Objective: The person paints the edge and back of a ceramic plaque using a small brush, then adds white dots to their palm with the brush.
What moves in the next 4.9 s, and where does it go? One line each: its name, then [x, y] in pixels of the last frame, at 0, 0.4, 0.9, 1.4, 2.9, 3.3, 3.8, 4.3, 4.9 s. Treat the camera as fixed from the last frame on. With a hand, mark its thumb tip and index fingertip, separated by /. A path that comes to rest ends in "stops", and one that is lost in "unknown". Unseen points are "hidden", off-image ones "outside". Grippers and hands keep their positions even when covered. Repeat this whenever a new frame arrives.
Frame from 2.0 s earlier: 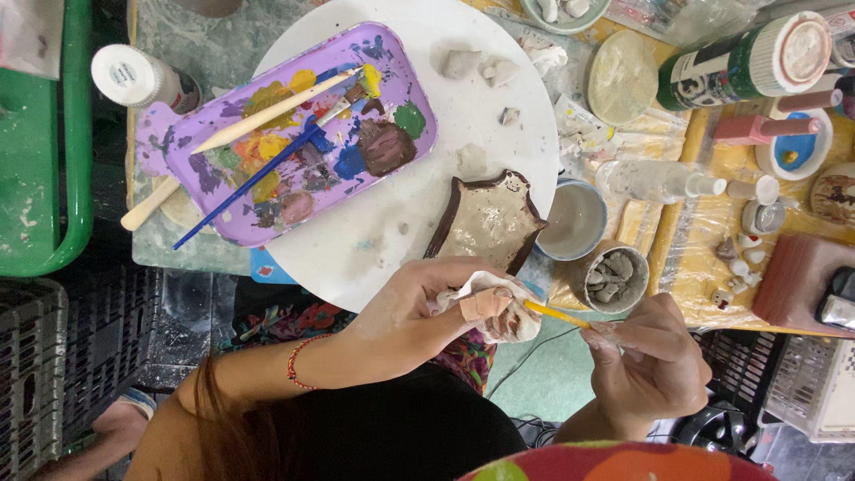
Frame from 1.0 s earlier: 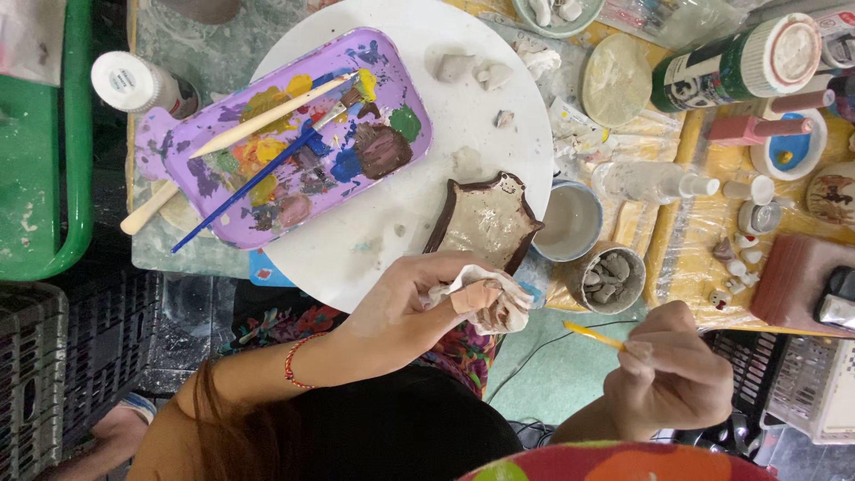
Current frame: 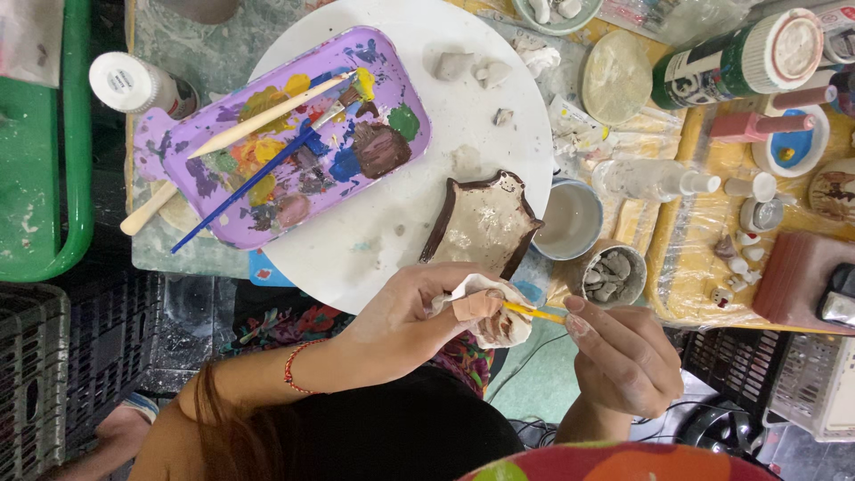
small yellow paintbrush: [552, 318] [568, 322] [554, 319] [548, 315] [545, 312] [558, 314] [574, 313] [597, 301] [560, 320]
crumpled white tissue: [494, 311] [492, 309] [494, 308] [487, 310] [493, 312] [492, 308] [489, 302] [492, 294] [492, 295]
left hand: [495, 304]/[517, 306] [492, 303]/[510, 310] [502, 304]/[519, 309] [487, 306]/[505, 304] [491, 307]/[513, 305] [491, 303]/[511, 306] [488, 294]/[507, 308] [485, 285]/[498, 268] [488, 281]/[509, 265]
right hand: [570, 307]/[583, 315] [591, 309]/[603, 323] [567, 325]/[582, 317] [553, 312]/[576, 308] [557, 303]/[574, 314] [567, 303]/[581, 317] [588, 306]/[601, 321] [611, 318]/[609, 304] [567, 325]/[581, 322]

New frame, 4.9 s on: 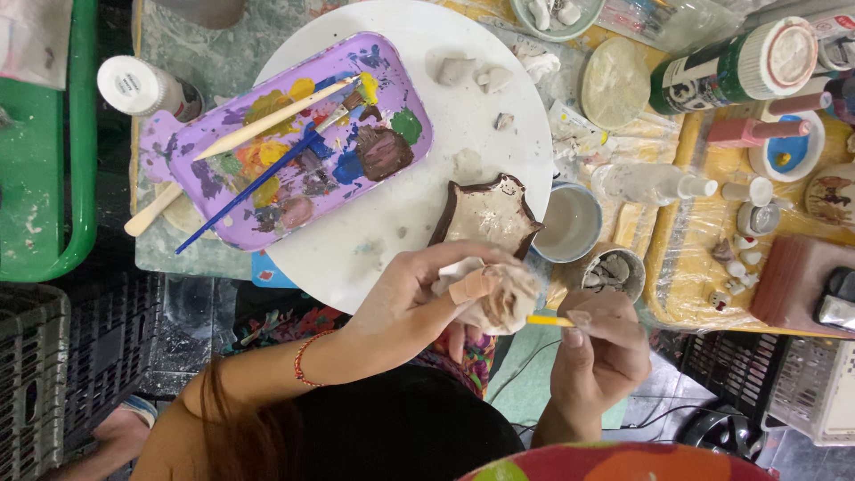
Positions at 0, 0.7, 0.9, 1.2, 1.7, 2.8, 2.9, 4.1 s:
small yellow paintbrush: [561, 321] [549, 321] [547, 324] [548, 324] [548, 321] [562, 283] [552, 300] hidden
left hand: [490, 281]/[511, 266] [498, 293]/[521, 283] [503, 298]/[526, 300] [501, 306]/[523, 300] [498, 307]/[515, 298] [482, 302]/[503, 273] [477, 301]/[501, 282] [490, 320]/[486, 264]
right hand: [569, 326]/[582, 323] [559, 322]/[582, 328] [562, 325]/[582, 331] [564, 323]/[584, 330] [560, 319]/[582, 325] [582, 298]/[580, 289] [573, 307]/[573, 300] [561, 311]/[577, 320]

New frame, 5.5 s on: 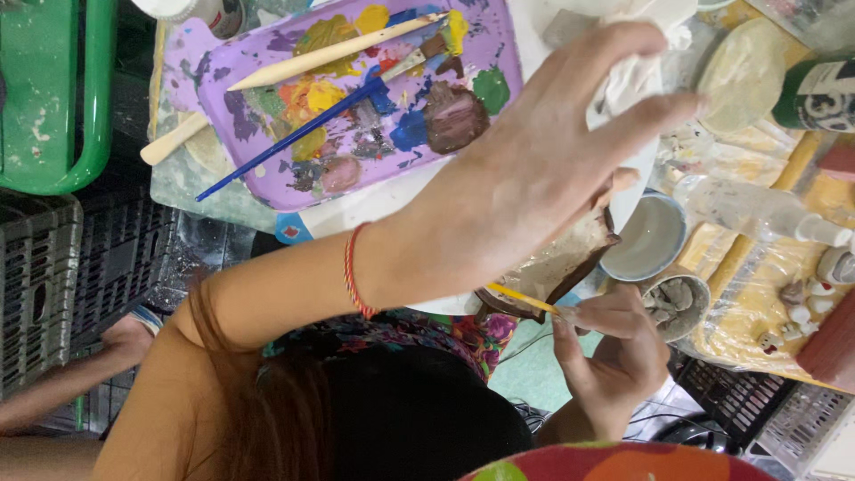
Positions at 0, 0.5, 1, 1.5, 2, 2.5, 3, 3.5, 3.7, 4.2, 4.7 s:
small yellow paintbrush: [540, 305] [542, 298] [540, 290] [558, 292] [543, 293] [559, 298] [546, 295] [580, 326] [569, 339] [534, 347] [466, 341]
left hand: [608, 171]/[679, 109] [435, 295]/[451, 253] [435, 285]/[446, 255] [438, 283]/[448, 257] [442, 286]/[446, 262] [439, 287]/[448, 260] [439, 287]/[446, 260] [442, 288]/[437, 271] [445, 289]/[438, 268] [427, 289]/[419, 274] [427, 304]/[429, 282]
right hand: [555, 313]/[580, 315] [559, 302]/[582, 306] [556, 295]/[576, 303] [576, 297]/[598, 299] [560, 301]/[583, 301] [576, 301]/[598, 303] [564, 302]/[585, 300] [596, 334]/[614, 330] [584, 351]/[601, 341] [533, 362]/[546, 332] [462, 341]/[466, 329]

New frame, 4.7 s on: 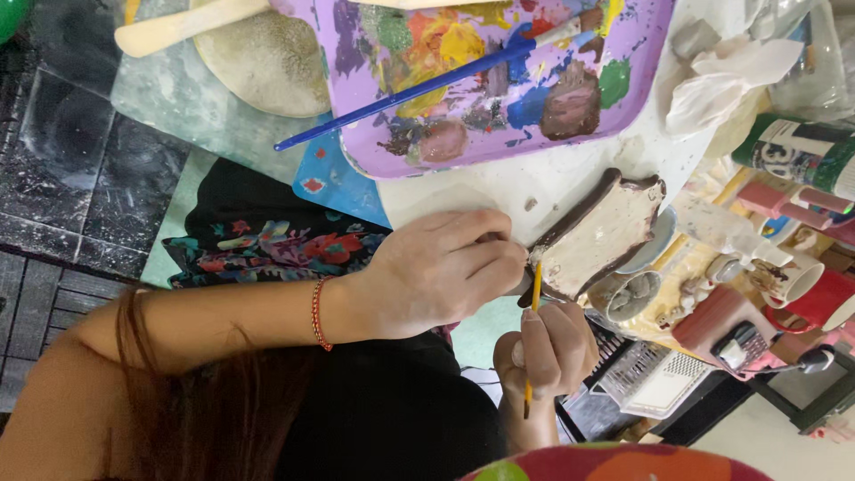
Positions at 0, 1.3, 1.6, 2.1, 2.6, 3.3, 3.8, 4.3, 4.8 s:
small yellow paintbrush: [533, 329] [515, 313] [519, 329] [531, 316] [632, 323] [615, 303] [618, 305] [605, 306] [612, 302]
left hand: [494, 290]/[510, 269] [507, 272]/[520, 261] stops
right hand: [526, 329]/[535, 317] [496, 308]/[510, 298] [509, 302]/[515, 313] [512, 311]/[525, 299] [653, 342]/[643, 318] [642, 314]/[632, 298] [645, 316]/[645, 305] [633, 318]/[629, 303] [639, 312]/[636, 296]

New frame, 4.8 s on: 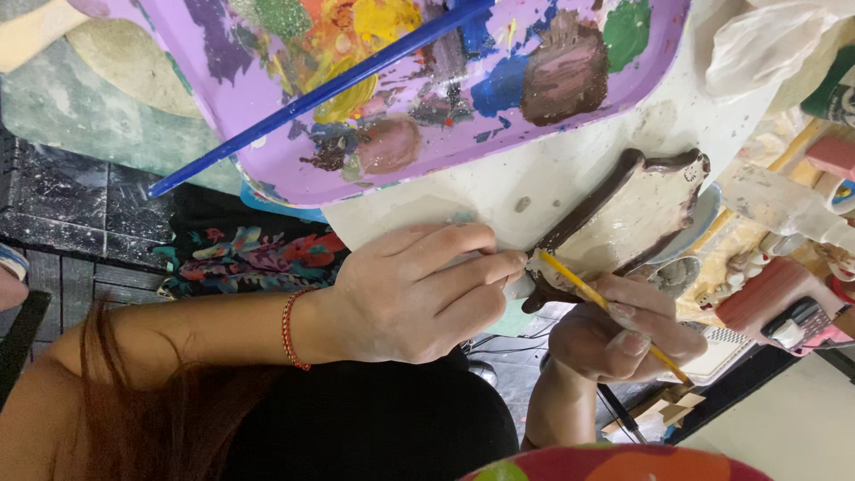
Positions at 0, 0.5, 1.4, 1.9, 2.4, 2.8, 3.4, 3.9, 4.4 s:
small yellow paintbrush: [616, 317] [615, 318] [611, 333] [561, 334] [608, 340] [594, 305] [593, 315] [604, 314] [574, 308]
right hand: [647, 332]/[644, 309] [648, 335]/[643, 312] [638, 354]/[636, 337] [576, 358]/[577, 347] [574, 283]/[607, 290] [545, 258]/[577, 263] [548, 266]/[580, 273] [556, 268]/[593, 257] [541, 266]/[563, 256]

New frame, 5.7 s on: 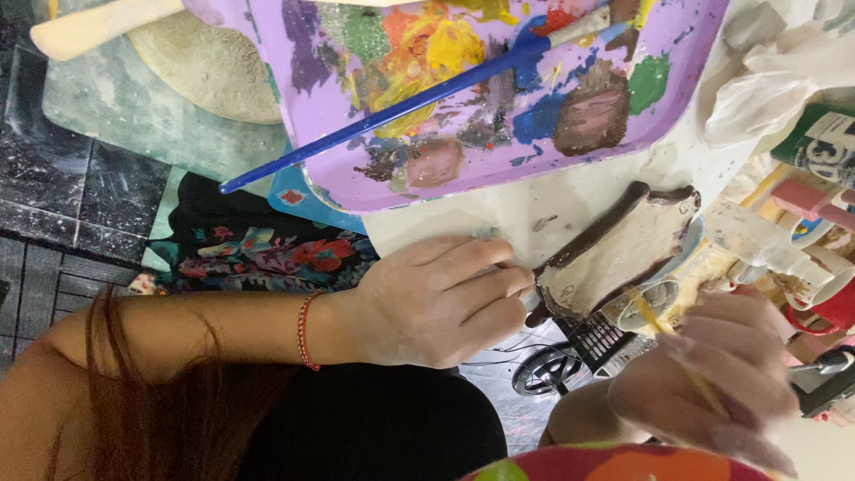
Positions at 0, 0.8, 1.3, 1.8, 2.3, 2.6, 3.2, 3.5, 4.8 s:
small yellow paintbrush: [688, 371] [658, 323] [657, 344] [728, 364] [657, 342] [693, 364] [723, 377] [708, 371] [659, 437]
brown-edged ceramic plaque: [619, 251] [619, 251] [619, 251] [656, 242] [614, 257] [629, 274] [654, 334] [629, 308] [647, 285]
left hand: [493, 312]/[506, 300] [498, 316]/[509, 303] [520, 315]/[527, 289] [606, 293]/[672, 252] [643, 308]/[676, 267] [607, 319]/[658, 264] [672, 468]/[700, 230] [697, 447]/[713, 222] [683, 389]/[697, 198]
right hand: [752, 460]/[696, 343] [651, 328]/[680, 299] [647, 335]/[659, 307] [728, 382]/[706, 338] [591, 297]/[641, 328] [626, 320]/[692, 345] [662, 380]/[708, 387] [697, 384]/[695, 362] [667, 445]/[675, 426]

